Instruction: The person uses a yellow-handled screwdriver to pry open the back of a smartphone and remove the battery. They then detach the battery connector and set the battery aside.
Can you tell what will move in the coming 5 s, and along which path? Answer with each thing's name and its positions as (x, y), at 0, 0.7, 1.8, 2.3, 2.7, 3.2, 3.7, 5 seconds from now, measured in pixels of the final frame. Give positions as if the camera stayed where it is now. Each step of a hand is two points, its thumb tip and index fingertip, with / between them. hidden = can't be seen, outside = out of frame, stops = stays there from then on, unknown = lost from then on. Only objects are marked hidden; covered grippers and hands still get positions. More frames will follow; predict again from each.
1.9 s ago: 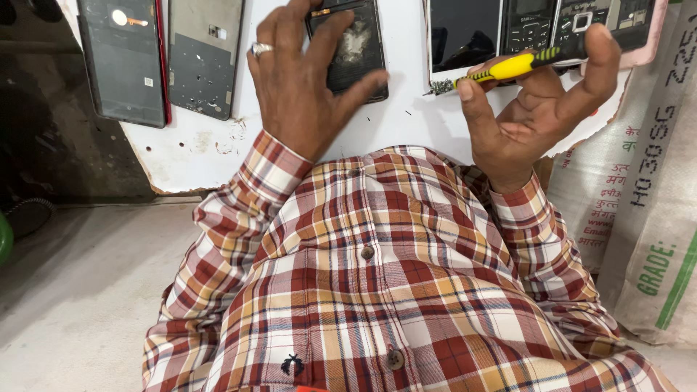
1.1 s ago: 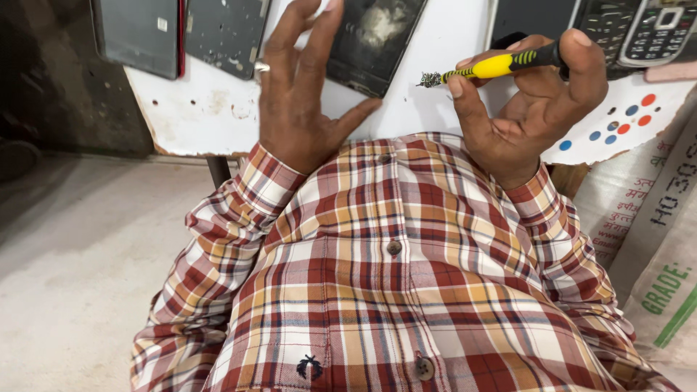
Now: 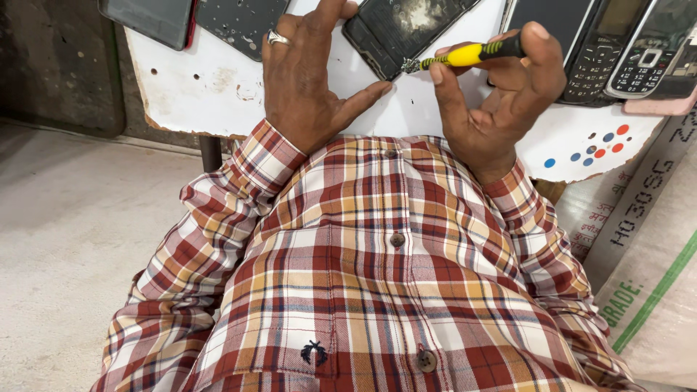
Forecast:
yellow and black screwdriver: (465, 54) (448, 34) (447, 50) (444, 63) (441, 57) (433, 59) (434, 62) (443, 62)
left hand: (379, 91)/(335, 2) (381, 88)/(344, 5) (381, 88)/(343, 4) (382, 85)/(349, 8) stops
right hand: (440, 69)/(532, 41) (428, 54)/outside (423, 69)/(498, 31) (418, 75)/(486, 50) (419, 69)/(475, 29) (396, 77)/(460, 42) (412, 73)/(473, 31) (414, 79)/(482, 40)

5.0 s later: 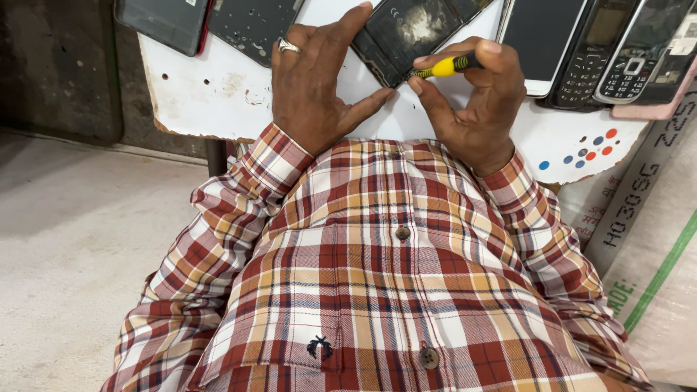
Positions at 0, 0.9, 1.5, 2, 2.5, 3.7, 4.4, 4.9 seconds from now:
yellow and black screwdriver: (444, 68) (442, 68) (377, 59) (340, 23) outside (523, 45) (503, 50) (495, 53)
black smartphone with exposed battery: (412, 28) (412, 35) (392, 107) (388, 88) (420, 9) (410, 23) (412, 21) (414, 19)
left hand: (386, 93)/(358, 15) (385, 95)/(360, 21) (392, 65)/(387, 36) (357, 40)/(346, 6) (398, 22)/outside (401, 86)/(372, 27) stops
right hand: (416, 84)/(482, 46) (415, 82)/(482, 45) (404, 81)/(406, 56) (430, 102)/(397, 49) (457, 27)/outside (489, 67)/(602, 20) (472, 63)/(565, 8) (470, 70)/(551, 28)

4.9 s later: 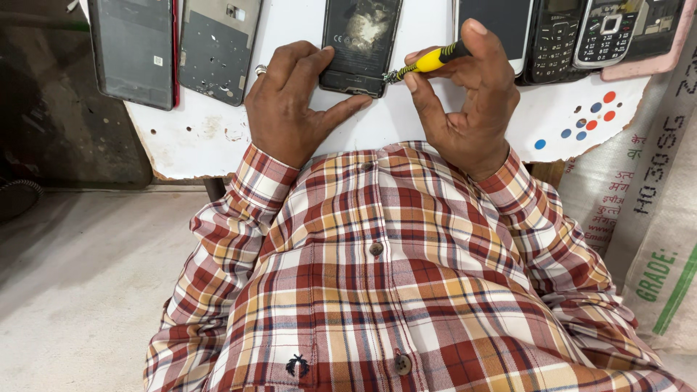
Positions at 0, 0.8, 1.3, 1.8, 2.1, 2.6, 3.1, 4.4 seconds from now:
yellow and black screwdriver: (429, 61) (396, 79) (396, 88) (401, 85) (396, 85) (391, 86) (391, 83) (389, 99)
black smartphone with exposed battery: (362, 37) (364, 18) (367, 21) (366, 53) (362, 52) (364, 65) (358, 68) (363, 35)
left hand: (366, 101)/(324, 53) (399, 96)/(406, 63) (401, 98)/(400, 75) (392, 105)/(400, 78) (401, 108)/(407, 81) (410, 100)/(385, 63) (403, 102)/(394, 74) (397, 120)/(411, 89)
right hand: (417, 78)/(467, 32) (387, 101)/(397, 66) (413, 82)/(407, 70) (406, 66)/(398, 67) (406, 75)/(397, 68) (392, 76)/(396, 56) (402, 75)/(401, 33) (398, 97)/(396, 40)

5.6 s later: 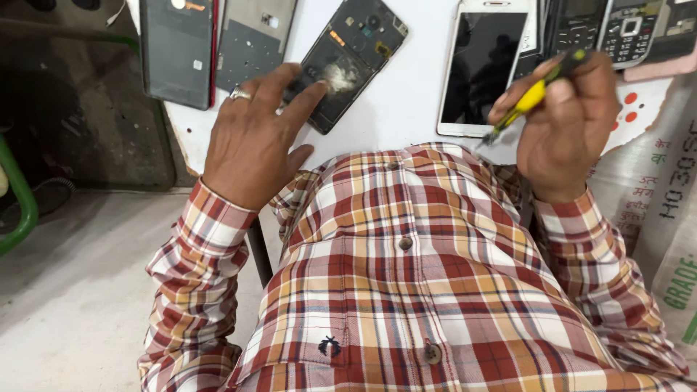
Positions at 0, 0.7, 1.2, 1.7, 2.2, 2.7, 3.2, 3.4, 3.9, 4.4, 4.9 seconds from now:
yellow and black screwdriver: (531, 97) (500, 74) (527, 105) (545, 110) (529, 91) (465, 79) (449, 83) (447, 85) (446, 86) (445, 84) (432, 82)
black smartphone with exposed battery: (344, 68) (372, 53) (370, 26) (354, 23) (367, 48) (374, 56) (372, 52) (371, 54) (371, 50) stops
white smartphone: (482, 68) (478, 41) (475, 34) (501, 29) (506, 36) stops
left hand: (307, 149)/(318, 86) (375, 123)/(341, 55) (427, 124)/(428, 30) (471, 94)/(485, 13) (350, 78)/(332, 37) (369, 121)/(357, 83) (369, 118)/(357, 76) (373, 118)/(357, 78) stops
right hand: (556, 80)/(540, 80) (517, 65)/(516, 49) (549, 99)/(544, 89) (569, 102)/(560, 96) (551, 85)/(555, 76) (475, 85)/(511, 58) (457, 88)/(489, 60) (456, 94)/(487, 69) (453, 92)/(484, 67) (448, 88)/(480, 59) (434, 92)/(452, 51)

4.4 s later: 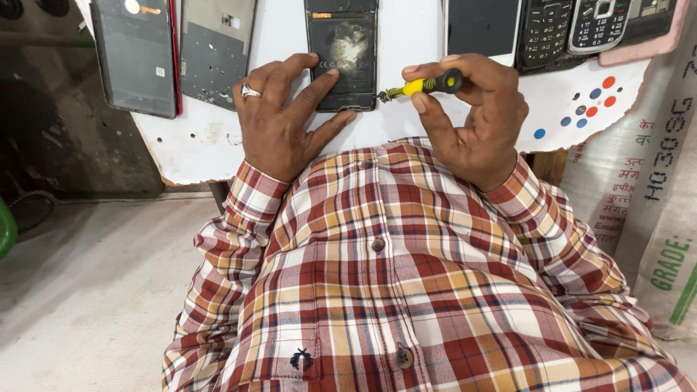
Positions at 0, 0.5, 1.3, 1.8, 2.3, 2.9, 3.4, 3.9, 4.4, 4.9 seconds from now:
yellow and black screwdriver: (415, 87) (400, 87) (394, 87) (404, 80) (398, 77) (404, 76) (403, 80) (414, 75) (410, 80) (400, 86)
right hand: (419, 91)/(448, 61) (404, 96)/(417, 56) (388, 101)/(413, 72) (391, 95)/(429, 62) (372, 99)/(416, 60) (380, 101)/(427, 50) (389, 96)/(423, 56) (397, 93)/(450, 48) (394, 96)/(440, 59) (389, 99)/(420, 65)

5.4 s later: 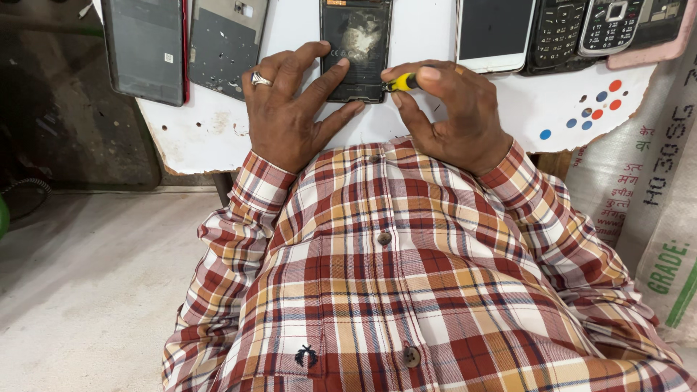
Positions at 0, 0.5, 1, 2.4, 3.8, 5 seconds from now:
yellow and black screwdriver: (403, 82) (414, 70) (406, 71) (413, 69) (407, 72) (417, 69)
right hand: (396, 95)/(419, 71) (390, 88)/(441, 48) (398, 86)/(421, 45) (394, 87)/(446, 40) (393, 85)/(428, 39) (396, 92)/(452, 36)

